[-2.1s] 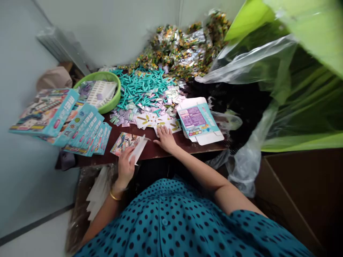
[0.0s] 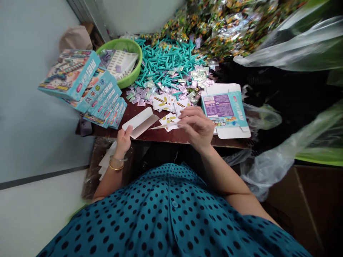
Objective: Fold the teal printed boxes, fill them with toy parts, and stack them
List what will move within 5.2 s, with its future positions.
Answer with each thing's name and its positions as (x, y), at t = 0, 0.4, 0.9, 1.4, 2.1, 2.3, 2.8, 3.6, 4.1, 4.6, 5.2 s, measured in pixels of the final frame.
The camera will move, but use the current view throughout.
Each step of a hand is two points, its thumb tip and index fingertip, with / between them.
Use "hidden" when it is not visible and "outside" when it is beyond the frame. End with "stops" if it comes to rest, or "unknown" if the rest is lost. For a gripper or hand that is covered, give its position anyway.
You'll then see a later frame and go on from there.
teal printed box: (140, 123) (134, 121) (145, 122) (139, 115) stops
black pegboard: hidden hidden hidden hidden (167, 118) (162, 125) (161, 135) (161, 108) (167, 138) (159, 141) (163, 144)
teal T-shaped tool: hidden hidden hidden hidden hidden hidden hidden (154, 111) (164, 139) (157, 142) (162, 146)
white pickaxe picture card: (170, 122) (167, 119) (164, 117) stops
white paper card: hidden hidden hidden hidden (192, 119) (192, 119) (186, 115) hidden hidden hidden hidden
left hand: (131, 125)/(135, 126) (123, 125)/(128, 126) (148, 135)/(152, 130) (170, 134)/(172, 125) (160, 119)/(168, 122) (164, 128)/(166, 126) (164, 131)/(161, 144) (161, 113)/(164, 113) (169, 136)/(168, 140) (162, 139)/(161, 142) (166, 142)/(165, 144)
right hand: (172, 123)/(170, 122) (164, 128)/(160, 125) (171, 117)/(170, 112) (272, 96)/(286, 89) (172, 139)/(163, 133) (173, 129)/(164, 128) (187, 119)/(180, 114) (162, 122)/(157, 116) (179, 94)/(175, 93) (164, 103)/(162, 100) (177, 120)/(174, 116)

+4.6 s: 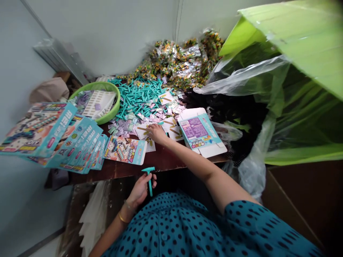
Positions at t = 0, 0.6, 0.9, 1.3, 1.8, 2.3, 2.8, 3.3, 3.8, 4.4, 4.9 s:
black pegboard: (151, 176) (155, 178) (157, 178) (156, 176) (141, 169) (157, 166) (146, 168) (149, 171) (155, 172) (138, 159) (126, 177)
teal T-shaped tool: (149, 178) (155, 180) (156, 180) (156, 179) (140, 171) (153, 167) (146, 170) (149, 173) (155, 175) (136, 163) (133, 177)
white pickaxe picture card: (176, 133) (176, 133) (176, 133) (176, 133) (176, 133) (176, 133) (174, 132) (169, 158) (170, 158) (170, 160) (172, 160)
left hand: (153, 173)/(153, 175) (158, 175)/(157, 177) (159, 176)/(160, 177) (159, 175)/(159, 176) (143, 166)/(144, 165) (157, 168)/(158, 166) (148, 169)/(149, 171) (152, 171)/(153, 171) (157, 172)/(158, 172) (141, 167)/(142, 166) (129, 178)/(129, 169)
right hand: (148, 133)/(146, 130) (164, 147)/(161, 142) (163, 147)/(160, 143) (160, 143)/(157, 141) (159, 150)/(158, 150) (153, 180)/(154, 181) (171, 139)/(171, 133) (179, 165)/(173, 164) (178, 167)/(173, 164) (164, 168)/(162, 162) (131, 160)/(133, 163)

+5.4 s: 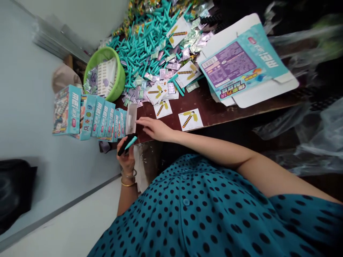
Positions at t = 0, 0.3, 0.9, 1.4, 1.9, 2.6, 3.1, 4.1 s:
teal printed box: (131, 119) (131, 120) (141, 126) stops
black pegboard: (132, 145) (126, 147) (140, 146) (166, 127) (150, 120) (145, 120) (154, 125) (155, 119)
teal T-shaped tool: (138, 144) (132, 145) (146, 144) (163, 131) (148, 128) (145, 127) (155, 131) (159, 127)
white pickaxe picture card: (190, 119) (190, 119) (190, 119) (187, 98) stops
right hand: (144, 129)/(135, 124) (141, 136)/(132, 132) (164, 137)/(159, 130) (171, 105)/(168, 102) (159, 62)/(158, 64) (167, 68)/(166, 71) (208, 33)/(206, 30) (290, 6)/outside

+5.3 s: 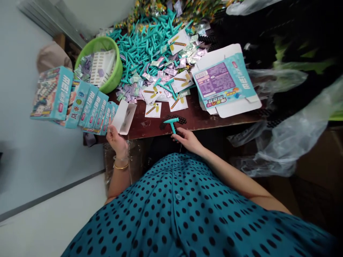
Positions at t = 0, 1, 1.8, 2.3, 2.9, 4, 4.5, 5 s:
teal printed box: (123, 117) (133, 116) (133, 116) (133, 116) (133, 116) (133, 116) (132, 115) (159, 118)
black pegboard: (176, 123) (163, 120) (174, 121) (169, 120) (168, 115) (168, 125) (179, 123) (172, 133)
teal T-shaped tool: (172, 125) (160, 125) (181, 118) (177, 117) (169, 110) (186, 117) (197, 114) (185, 117)
bag of colorful beads: hidden hidden outside outside (176, 118) (178, 124) (190, 125) (182, 132)
left hand: (112, 126)/(113, 117) (157, 131)/(157, 126) (177, 120)/(177, 120) (175, 119)/(173, 118) (171, 117)/(171, 115) (176, 127)/(177, 123) (150, 124)/(150, 118) (158, 126)/(161, 123)
right hand: (172, 135)/(173, 136) (159, 135)/(160, 137) outside outside (180, 110)/(180, 109) (177, 132)/(174, 126) (188, 128)/(187, 125) (182, 137)/(178, 132)

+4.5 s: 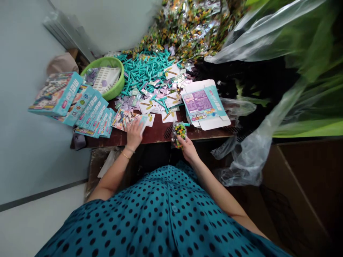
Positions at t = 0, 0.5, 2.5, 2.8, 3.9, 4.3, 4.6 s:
teal printed box: (129, 121) (154, 125) (164, 126) stops
black pegboard: (170, 131) (165, 136) hidden hidden hidden hidden hidden
teal T-shaped tool: (185, 125) (176, 124) hidden hidden hidden hidden hidden
left hand: (145, 130)/(145, 125) (153, 130)/(155, 129) (149, 123)/(151, 114) (155, 124)/(155, 119) (154, 130)/(157, 123) (158, 132)/(156, 120) (158, 133)/(154, 118)
right hand: (178, 136)/(177, 134) (173, 141)/(169, 138) (176, 120)/(172, 116) (177, 114)/(169, 112) (169, 124)/(162, 119) (169, 130)/(163, 119) (166, 132)/(164, 119)

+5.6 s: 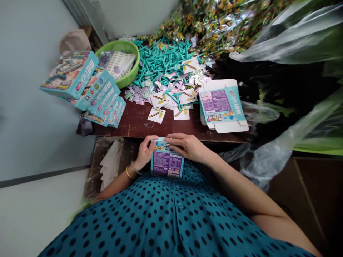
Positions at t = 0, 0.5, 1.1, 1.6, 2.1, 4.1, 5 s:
teal printed box: (167, 158) (168, 144) (125, 105) (103, 87) (60, 54) stops
teal printed box: (222, 106) (222, 106) (222, 106) (222, 106) (225, 101) (173, 138) (175, 147)
left hand: (155, 140)/(157, 137) (159, 156)/(159, 144) (88, 111)/(87, 92) unknown
right hand: (170, 145)/(163, 141) (193, 137)/(182, 130) (163, 141)/(162, 118) (177, 143)/(172, 135) (206, 120)/(210, 112) (183, 118)/(182, 124) (178, 130)/(175, 129)

